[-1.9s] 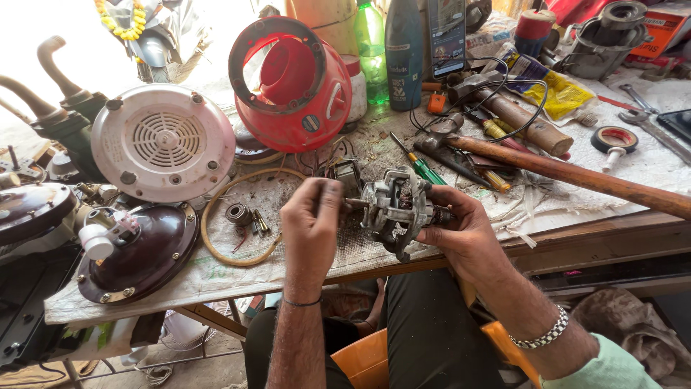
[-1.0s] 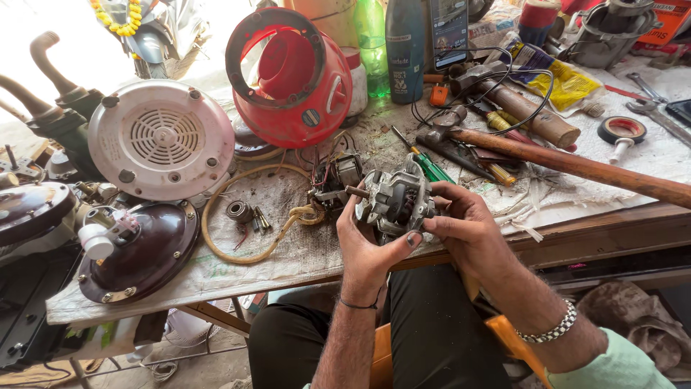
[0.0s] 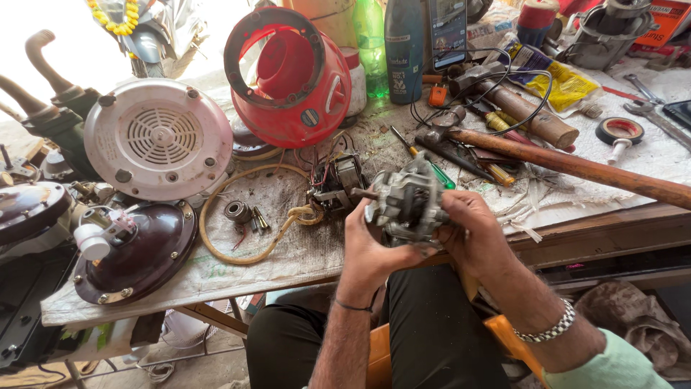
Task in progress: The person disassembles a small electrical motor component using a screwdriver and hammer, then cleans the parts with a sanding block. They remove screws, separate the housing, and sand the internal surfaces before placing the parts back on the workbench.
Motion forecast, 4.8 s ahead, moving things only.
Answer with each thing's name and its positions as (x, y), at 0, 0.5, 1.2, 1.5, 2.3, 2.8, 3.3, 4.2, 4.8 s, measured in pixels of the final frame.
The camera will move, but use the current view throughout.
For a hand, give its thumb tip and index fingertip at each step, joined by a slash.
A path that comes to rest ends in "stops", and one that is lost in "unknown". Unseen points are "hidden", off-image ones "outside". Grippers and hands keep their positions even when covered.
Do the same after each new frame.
metal motor housing with rotor shaft: (408, 203) (416, 173) (271, 206) (263, 213) (294, 220) (376, 207) (373, 209) (382, 208) (383, 206)
motor stator with wires: (338, 179) (338, 179) (345, 179) (331, 180) (294, 170) (274, 184) stops
dark brown sanding block: hidden hidden hidden hidden hidden hidden (465, 121) (407, 177) (405, 178)
left hand: (427, 244)/(405, 192) (432, 253)/(369, 166) (284, 228)/(269, 199) (275, 240)/(257, 212) (314, 250)/(269, 203) (387, 244)/(362, 164) (385, 249)/(353, 169) (365, 238)/(355, 167) (365, 241)/(356, 169)
right hand: (442, 205)/(421, 208) (441, 207)/(422, 176) (360, 213)/(335, 128) (341, 212)/(325, 154) (306, 182)/(293, 145) (490, 173)/(506, 153) (470, 107)/(479, 99) (406, 188)/(410, 153) (400, 178)/(401, 148)

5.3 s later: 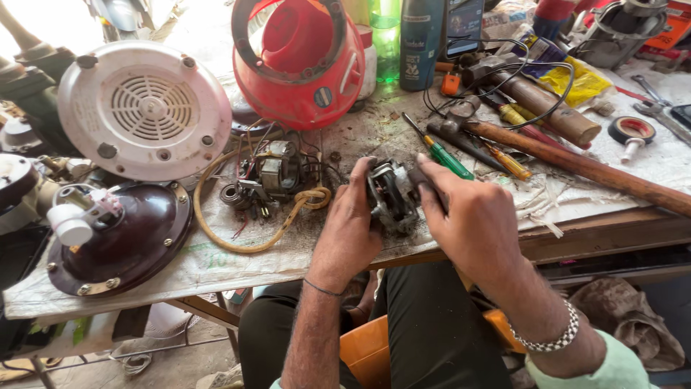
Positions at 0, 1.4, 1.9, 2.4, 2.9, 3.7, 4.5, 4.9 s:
dark brown sanding block: (424, 182) (423, 165) (429, 180) (429, 176) (426, 172) (418, 156) (484, 168) (466, 148)
left hand: (369, 231)/(361, 156) (376, 213)/(368, 179) (373, 206)/(372, 180) (370, 202)/(366, 179) (367, 200)/(364, 177) (376, 209)/(364, 176) (378, 216)/(364, 178) (374, 215)/(361, 177)
right hand: (418, 182)/(418, 151) (415, 171)/(416, 135) (425, 183)/(427, 148) (426, 180)/(428, 148) (427, 184)/(430, 150) (415, 166)/(416, 132) (474, 169)/(486, 135) (462, 154)/(476, 115)

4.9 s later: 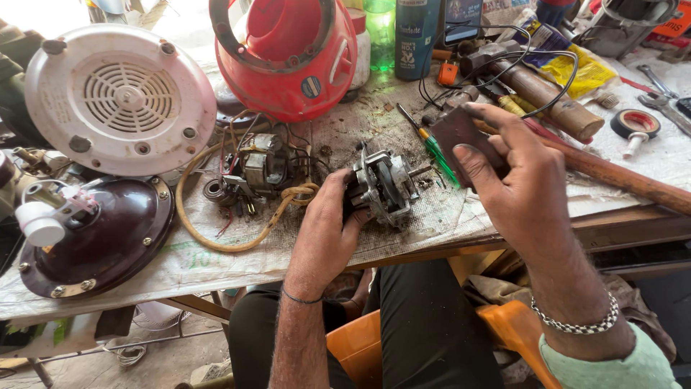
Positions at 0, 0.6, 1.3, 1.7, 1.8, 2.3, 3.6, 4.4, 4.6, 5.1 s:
dark brown sanding block: (462, 143) (450, 153) (444, 124) (404, 135) (404, 135) (404, 135) (420, 171) (418, 179) (419, 177) (428, 191)
left hand: (367, 210)/(354, 171) (367, 219)/(355, 177) (370, 222)/(357, 188) (366, 219)/(359, 178) (366, 219)/(359, 180) (374, 218)/(350, 186) (362, 220)/(359, 156) (355, 218)/(362, 152) (361, 219)/(364, 154) (363, 227)/(372, 161)
right hand: (458, 148)/(473, 106) (447, 160)/(446, 119) (433, 171)/(434, 132) (407, 215)/(407, 155) (407, 216)/(407, 156) (399, 215)/(397, 158) (438, 157)/(412, 153) (438, 162)/(415, 159) (439, 163)/(417, 158) (446, 174)/(430, 167)

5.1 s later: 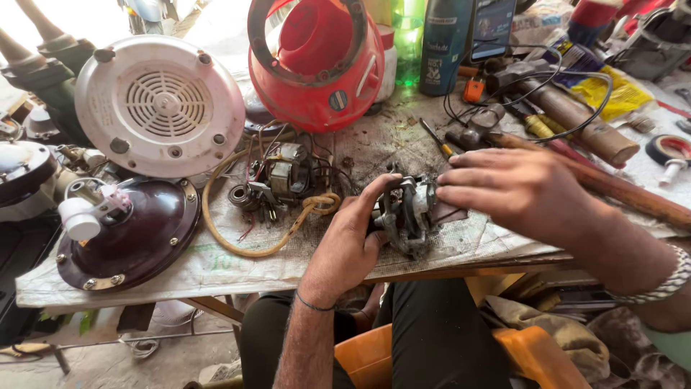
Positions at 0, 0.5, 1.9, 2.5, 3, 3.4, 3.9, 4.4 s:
metal motor housing with rotor shaft: (408, 214) (409, 211) (405, 206) (406, 202) (413, 202) (407, 201) (398, 202) (394, 200)
dark brown sanding block: (449, 207) (450, 202) (480, 190) (470, 190) (460, 190) (459, 195) (448, 203) (440, 192)
left hand: (380, 239)/(393, 174) (380, 233)/(391, 172) (436, 231)/(368, 201) (432, 232)/(367, 177) (440, 225)/(362, 175) (433, 220)/(356, 179) (426, 223)/(356, 179) (418, 218)/(366, 181)
right hand: (467, 191)/(451, 183) (466, 184)/(451, 176) (489, 191)/(486, 160) (461, 203)/(454, 184) (446, 214)/(445, 204) (451, 204)/(450, 204) (443, 206)/(456, 162) (434, 196)/(449, 159)

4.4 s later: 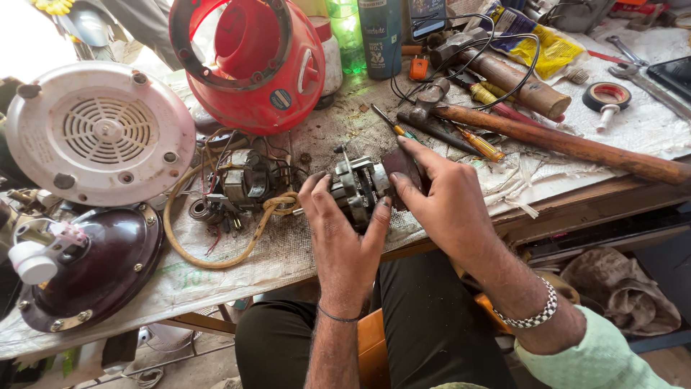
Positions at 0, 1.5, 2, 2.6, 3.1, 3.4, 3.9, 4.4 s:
dark brown sanding block: (401, 173) (390, 163) (396, 171) (387, 162) (386, 167) (380, 155) (377, 150) (370, 159)
left hand: (385, 202)/(330, 174) (386, 201)/(341, 185) (387, 206)/(340, 179) (334, 214)/(325, 187) (319, 218)/(350, 148) (321, 225)/(343, 153) (322, 226)/(342, 156) (320, 229)/(337, 160)
right hand: (398, 178)/(406, 140) (386, 162)/(391, 136) (390, 169)/(390, 151) (383, 161)/(381, 150) (382, 164)/(378, 158) (376, 162)/(375, 156) (379, 162)/(380, 163) (378, 163)/(376, 170)

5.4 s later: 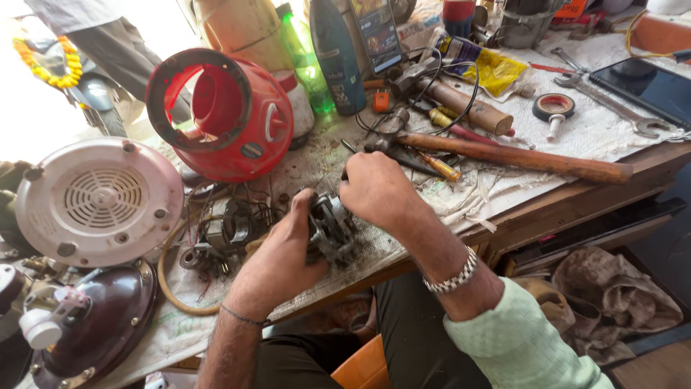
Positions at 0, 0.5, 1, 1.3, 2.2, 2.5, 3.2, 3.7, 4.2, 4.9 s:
dark brown sanding block: (347, 175) (346, 176) (355, 183) (360, 181) (348, 188) (357, 181) (367, 206) (368, 175) (368, 161) (368, 161)
left hand: (318, 261)/(305, 190) (313, 260)/(307, 188) (314, 258)/(312, 187) (318, 257)/(319, 187) (315, 258)/(304, 190) (311, 259)/(308, 193) (306, 262)/(317, 191) (305, 261)/(294, 192) (334, 250)/(288, 191) (333, 245)/(303, 194)
right hand: (347, 185)/(357, 186) (344, 186)/(354, 187) (352, 186)/(356, 188) (354, 185)/(360, 186) (341, 189)/(346, 182) (349, 183)/(352, 176) (361, 203)/(361, 194) (354, 222)/(351, 154) (337, 267)/(318, 189) (343, 260)/(331, 188)

